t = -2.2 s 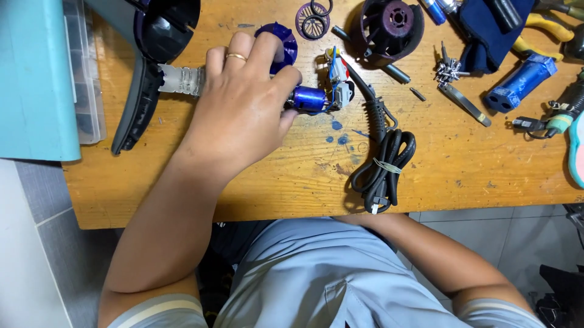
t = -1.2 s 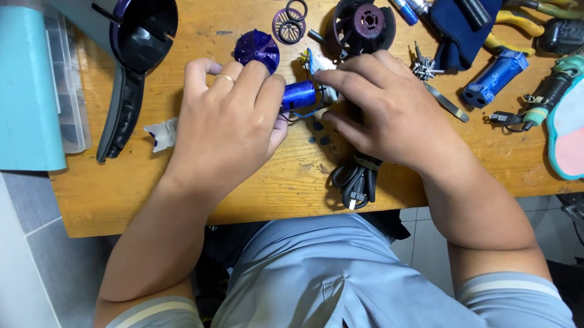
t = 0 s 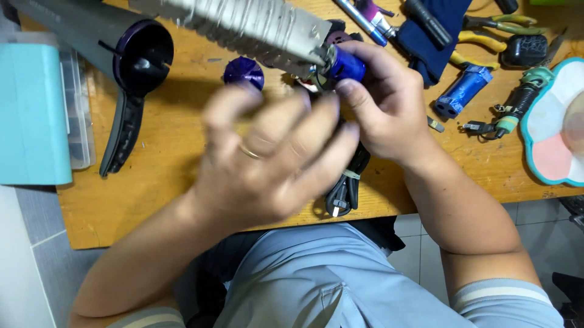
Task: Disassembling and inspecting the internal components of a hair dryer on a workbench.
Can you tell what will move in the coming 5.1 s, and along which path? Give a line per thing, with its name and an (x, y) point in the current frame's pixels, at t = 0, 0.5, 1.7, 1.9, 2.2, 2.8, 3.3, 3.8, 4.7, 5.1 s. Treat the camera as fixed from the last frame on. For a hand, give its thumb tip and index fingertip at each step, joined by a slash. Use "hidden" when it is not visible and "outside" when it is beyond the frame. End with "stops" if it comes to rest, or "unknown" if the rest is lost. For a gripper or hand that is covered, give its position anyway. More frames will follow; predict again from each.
heating coil assembly with blue motor: (255, 29) (231, 92) (311, 42) (292, 43) (212, 65) (274, 52) (213, 73) (211, 96) (227, 154) (224, 153)
left hand: (330, 122)/(343, 110) (302, 120)/(316, 99) (301, 114)/(305, 94) (302, 115)/(303, 93) (308, 119)/(311, 101) (304, 113)/(307, 86) (302, 122)/(308, 93) (315, 132)/(313, 88) (311, 134)/(315, 84) (306, 126)/(311, 81)
right hand: (341, 84)/(337, 49) (342, 94)/(323, 74) (342, 83)/(318, 90) (334, 95)/(319, 81) (323, 115)/(321, 79) (325, 113)/(323, 85) (315, 123)/(336, 86) (316, 116)/(340, 94) (314, 117)/(325, 94) (312, 117)/(325, 94)

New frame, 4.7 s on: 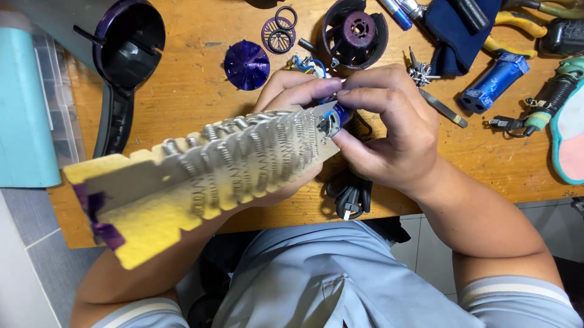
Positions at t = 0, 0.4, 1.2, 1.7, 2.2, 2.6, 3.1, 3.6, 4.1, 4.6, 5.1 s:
heating coil assembly with blue motor: (233, 164) (229, 162) (225, 162) (207, 87) (212, 100) (222, 151) (204, 128) (277, 65) (189, 80) (210, 171) (187, 38)
left hand: (328, 141)/(335, 84) (321, 131)/(330, 80) (323, 129)/(325, 71) (328, 140)/(334, 107) (321, 137)/(327, 113) (327, 130)/(327, 82) (314, 141)/(325, 108) (329, 148)/(339, 116) (309, 140)/(315, 120) (308, 134)/(317, 96) (264, 109)/(287, 60)
right hand: (331, 122)/(345, 96) (329, 121)/(345, 96) (330, 125)/(346, 96) (332, 127)/(339, 83) (332, 124)/(338, 83) (335, 122)/(345, 86) (340, 116)/(333, 109) (322, 149)/(345, 121) (335, 148)/(369, 116) outside/(383, 326) outside

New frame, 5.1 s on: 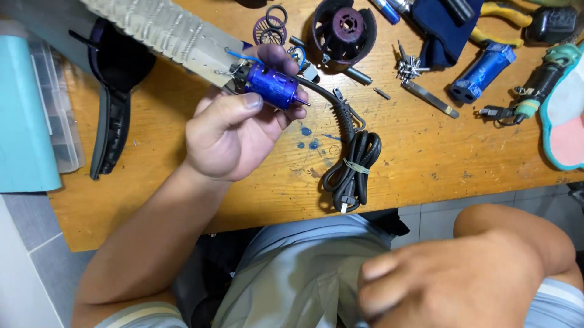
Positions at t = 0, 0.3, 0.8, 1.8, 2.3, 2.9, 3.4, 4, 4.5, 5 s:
heating coil assembly with blue motor: (182, 38) (181, 58) (168, 74) (206, 16) (146, 23) (203, 64) (208, 71) (202, 81) (213, 72) (213, 72)
bundled black power cord with switches: (354, 168) (354, 168) (354, 168) (374, 180) (377, 175) (412, 156) (376, 145) (424, 161) stops
gray precision screwdriver handle: (333, 62) (333, 62) (333, 62) (333, 62) (333, 62) (333, 62) (333, 62) (328, 71) (390, 58) (460, 44)
left hand: (259, 106)/(280, 58) (264, 109)/(286, 45) (281, 121)/(300, 60) (272, 94)/(280, 50) (226, 63)/(228, 35) (239, 123)/(242, 89) (232, 139)/(226, 133) (213, 134)/(180, 112) (303, 166)/(298, 143) (387, 200)/(380, 201)
right hand: outside/(417, 313) (349, 168)/(359, 153) (317, 134)/(326, 77) (353, 79)/(349, 50) (355, 193)/(381, 128) (403, 161)/(387, 132) (354, 151)/(349, 111) (359, 86)/(361, 69) unknown

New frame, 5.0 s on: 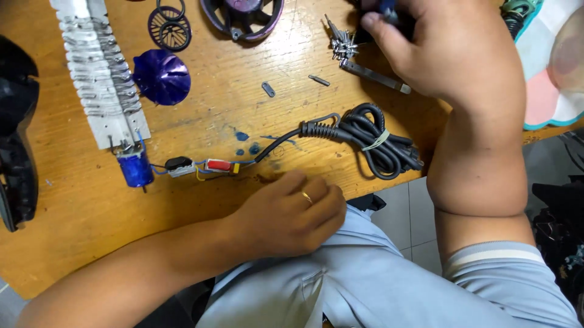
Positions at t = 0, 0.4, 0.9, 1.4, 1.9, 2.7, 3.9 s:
gray precision screwdriver handle: (388, 11) (352, 20) (361, 9) (465, 244) (230, 195) (137, 196) (149, 213)
small metal screwdriver bit: hidden hidden hidden hidden hidden (246, 198) (262, 211)
left hand: (339, 200)/(333, 200) (334, 199)/(331, 198) (327, 195)/(328, 194) (324, 228)/(321, 171) (263, 213)/(273, 188) (191, 199)/(190, 177) (195, 209)/(191, 195)
right hand: (375, 16)/(384, 4) (319, 34)/(333, 19) (342, 13)/(348, 2) (467, 186)/(452, 158) (403, 193)/(409, 161) (246, 200)/(252, 197) (256, 215)/(265, 202)

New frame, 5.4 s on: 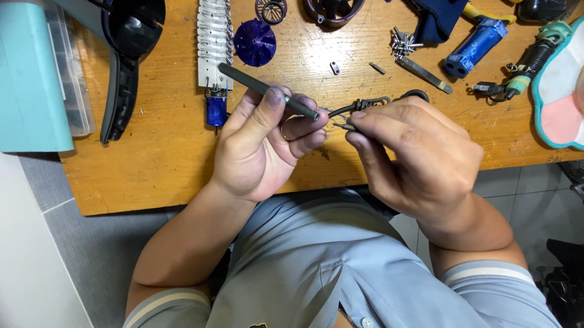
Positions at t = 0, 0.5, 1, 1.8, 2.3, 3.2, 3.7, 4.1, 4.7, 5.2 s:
gray precision screwdriver handle: (269, 91) (271, 95) (283, 99) (281, 99) (273, 98) (261, 108) (252, 106) (253, 98) (248, 103) (248, 111)
small metal screwdriver bit: (345, 127) (334, 128) (339, 138) (341, 140) (344, 133) (348, 129) (348, 126) (342, 123) (331, 117) (330, 117)
left hand: (276, 98)/(289, 96) (284, 101)/(287, 103) (289, 103)/(304, 107) (292, 107)/(296, 107) (293, 112)/(294, 103) (290, 120)/(283, 107) (281, 117)/(276, 105) (279, 110)/(274, 100) (282, 114)/(276, 101) (288, 119)/(276, 106)
right hand: (351, 129)/(356, 121) (333, 130)/(340, 123) (332, 143)/(342, 132) (335, 141)/(347, 135) (338, 137)/(347, 130) (345, 133)/(352, 125) (351, 130)/(358, 125) (356, 126)/(381, 126) (334, 117)/(336, 106) (335, 116)/(337, 108)

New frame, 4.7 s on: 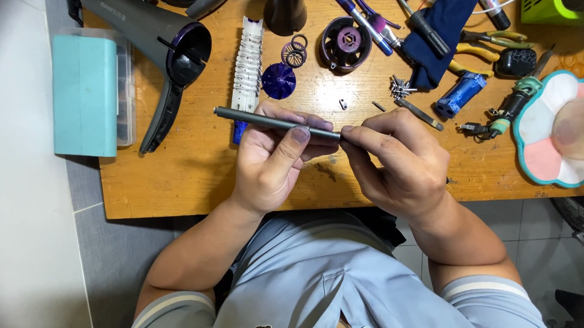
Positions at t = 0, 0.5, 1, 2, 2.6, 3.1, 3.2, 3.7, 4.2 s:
gray precision screwdriver handle: (277, 123) (278, 129) (281, 137) (271, 129) (280, 122) (287, 122) (287, 122) (283, 123) (270, 122)
left hand: (304, 133)/(299, 123) (308, 137)/(299, 127) (308, 143)/(301, 133) (299, 135)/(289, 127) (297, 128)/(298, 123) (303, 128)/(304, 125) (303, 129)/(303, 125) (299, 128)/(298, 123) (290, 128)/(291, 121)
right hand: (345, 137)/(348, 129) (346, 137)/(348, 130) (351, 145)/(352, 136) (347, 137)/(354, 131) (342, 146)/(354, 130) (344, 141)/(354, 133) (344, 141)/(354, 133) (346, 137)/(355, 134) (333, 144)/(349, 130)

